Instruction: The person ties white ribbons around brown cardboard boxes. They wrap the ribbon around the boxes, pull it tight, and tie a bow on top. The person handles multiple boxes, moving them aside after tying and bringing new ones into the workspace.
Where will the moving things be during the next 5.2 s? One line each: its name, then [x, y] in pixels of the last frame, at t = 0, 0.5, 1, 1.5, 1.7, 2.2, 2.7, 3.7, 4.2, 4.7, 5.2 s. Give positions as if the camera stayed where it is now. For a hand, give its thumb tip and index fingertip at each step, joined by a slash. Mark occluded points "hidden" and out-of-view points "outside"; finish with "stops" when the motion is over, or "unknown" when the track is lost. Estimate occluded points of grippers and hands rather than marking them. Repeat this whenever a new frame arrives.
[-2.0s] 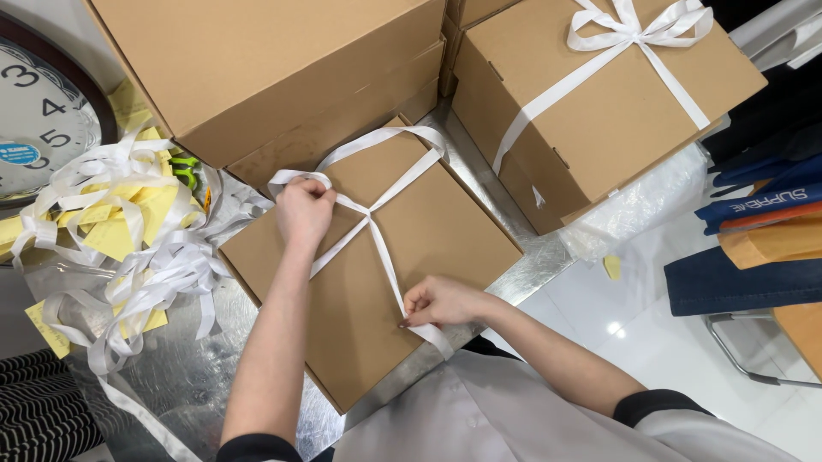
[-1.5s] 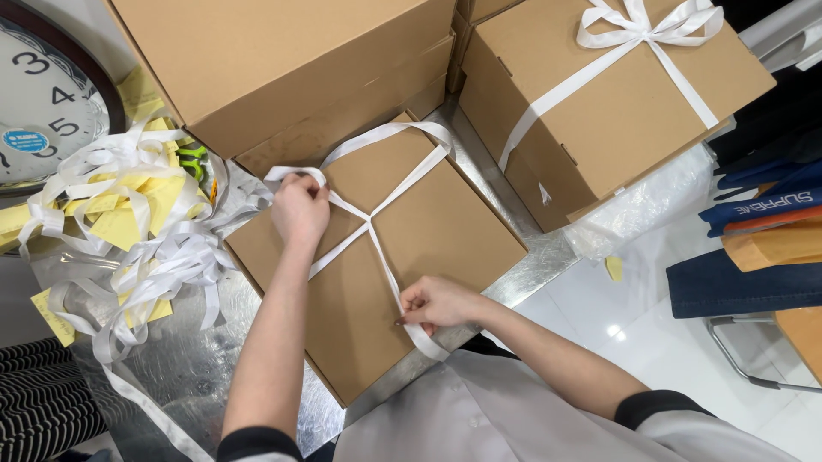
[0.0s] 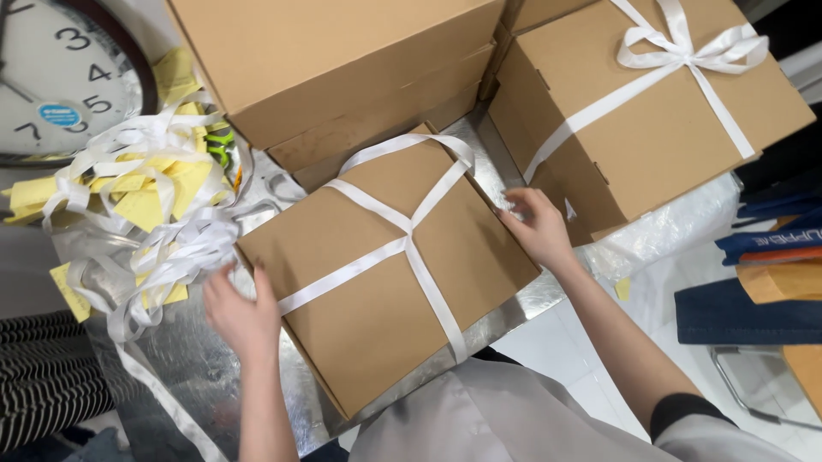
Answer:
flat brown cardboard box: [388, 267] [386, 271] [386, 270] [396, 269] [408, 270] [428, 266] [428, 272] [430, 220] [365, 185] [261, 200] [191, 242]
white satin ribbon: [410, 231] [410, 231] [410, 233] [416, 236] [426, 229] [434, 214] [441, 204] [456, 141] [453, 138] [393, 214] [386, 241]
left hand: [262, 266]/[234, 264] [287, 325]/[261, 308] [293, 326]/[266, 313] [295, 329]/[281, 312] [289, 330]/[285, 315] [292, 373]/[250, 329] [304, 342]/[284, 303] [330, 333]/[261, 296] [299, 350]/[213, 311] [264, 364]/[171, 323] [211, 417]/[90, 373]
right hand: [499, 215]/[505, 196] [448, 184]/[454, 163] [453, 176]/[452, 173] [452, 174]/[454, 183] [455, 177]/[460, 195] [463, 169]/[474, 193] [467, 163]/[479, 190] [520, 124]/[501, 139] [486, 207]/[474, 189] [467, 203]/[469, 162] [388, 228]/[375, 203]

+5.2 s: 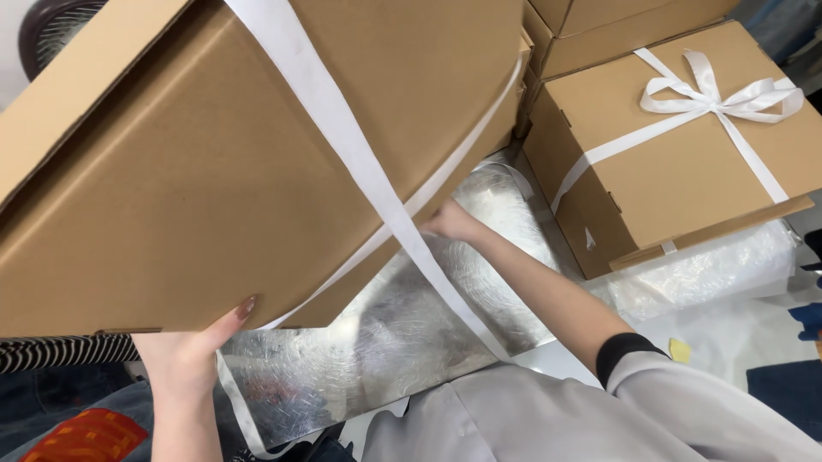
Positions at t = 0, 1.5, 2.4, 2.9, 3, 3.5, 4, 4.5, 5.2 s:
flat brown cardboard box: [263, 160] [330, 222] [424, 265] stops
white satin ribbon: [398, 221] [401, 253] [443, 275] [442, 265] [438, 266] [429, 273] [423, 270] [429, 265] [439, 258]
left hand: [252, 297]/[193, 247] [300, 329]/[286, 310] [352, 295]/[350, 304] [355, 269]/[341, 277] [379, 271]/[374, 276] [417, 259]/[427, 260] [397, 248]/[407, 257] [400, 246]/[418, 243] [396, 249]/[412, 241]
right hand: [411, 226]/[404, 205] [488, 334]/[504, 345] [471, 336]/[495, 345] [457, 307]/[471, 323] [453, 308]/[467, 325] [461, 284]/[465, 313] [495, 262]/[496, 289] [467, 89]/[482, 116] [417, 150]/[425, 125]

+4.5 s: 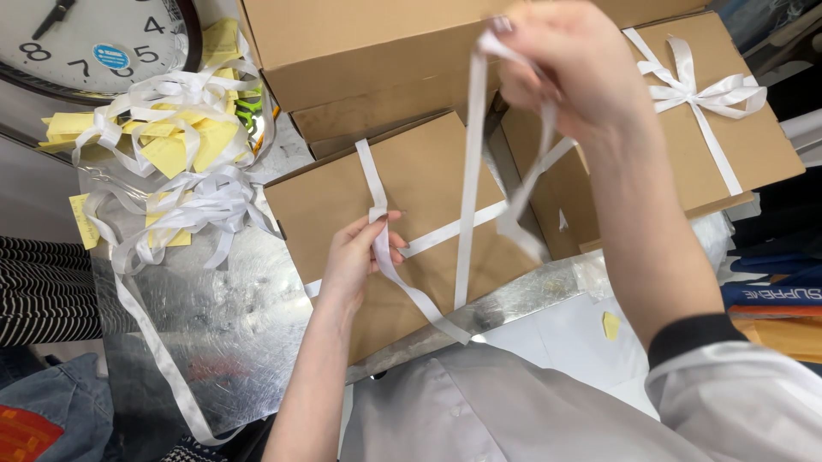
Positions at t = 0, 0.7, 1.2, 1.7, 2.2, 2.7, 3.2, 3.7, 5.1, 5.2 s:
white satin ribbon: [421, 243] [424, 234] [413, 242] [400, 253] [424, 231] [420, 244] [418, 241] [412, 241] [399, 244] [400, 243]
left hand: [383, 219]/[402, 217] [375, 222]/[392, 214] [366, 189]/[382, 181] [306, 171]/[320, 159] [374, 259]/[364, 250] [381, 267]/[371, 263] [381, 264]/[372, 260] [377, 251]/[370, 258] [370, 251]/[372, 256] [370, 251]/[371, 255]
right hand: [493, 35]/[505, 72] [408, 110]/[418, 81] [418, 303]/[421, 300] [441, 315]/[440, 315] [407, 182]/[404, 184] [389, 169]/[391, 167] [385, 179]/[384, 176] [375, 196]/[370, 189] [382, 231]/[380, 230] [383, 226]/[388, 224]

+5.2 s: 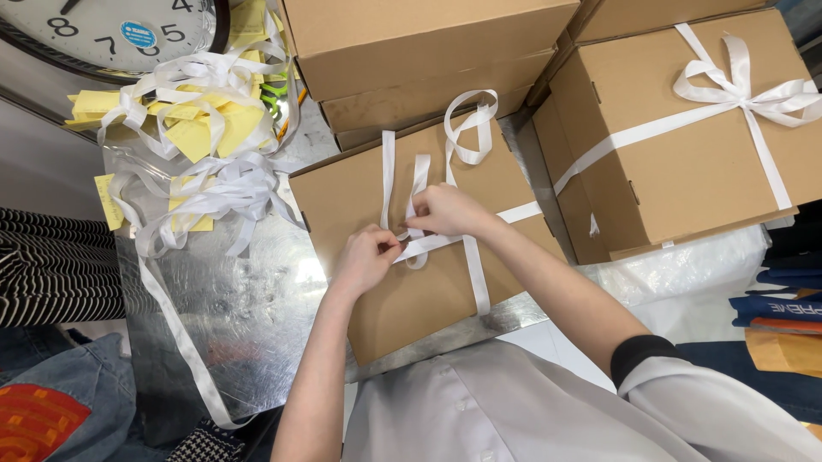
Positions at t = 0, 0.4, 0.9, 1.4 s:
white satin ribbon: [428, 244] [425, 240] [429, 237] [449, 230]
right hand: [411, 226]/[416, 223] [445, 228]/[449, 216] [425, 257]/[415, 252] [426, 352]/[431, 356]

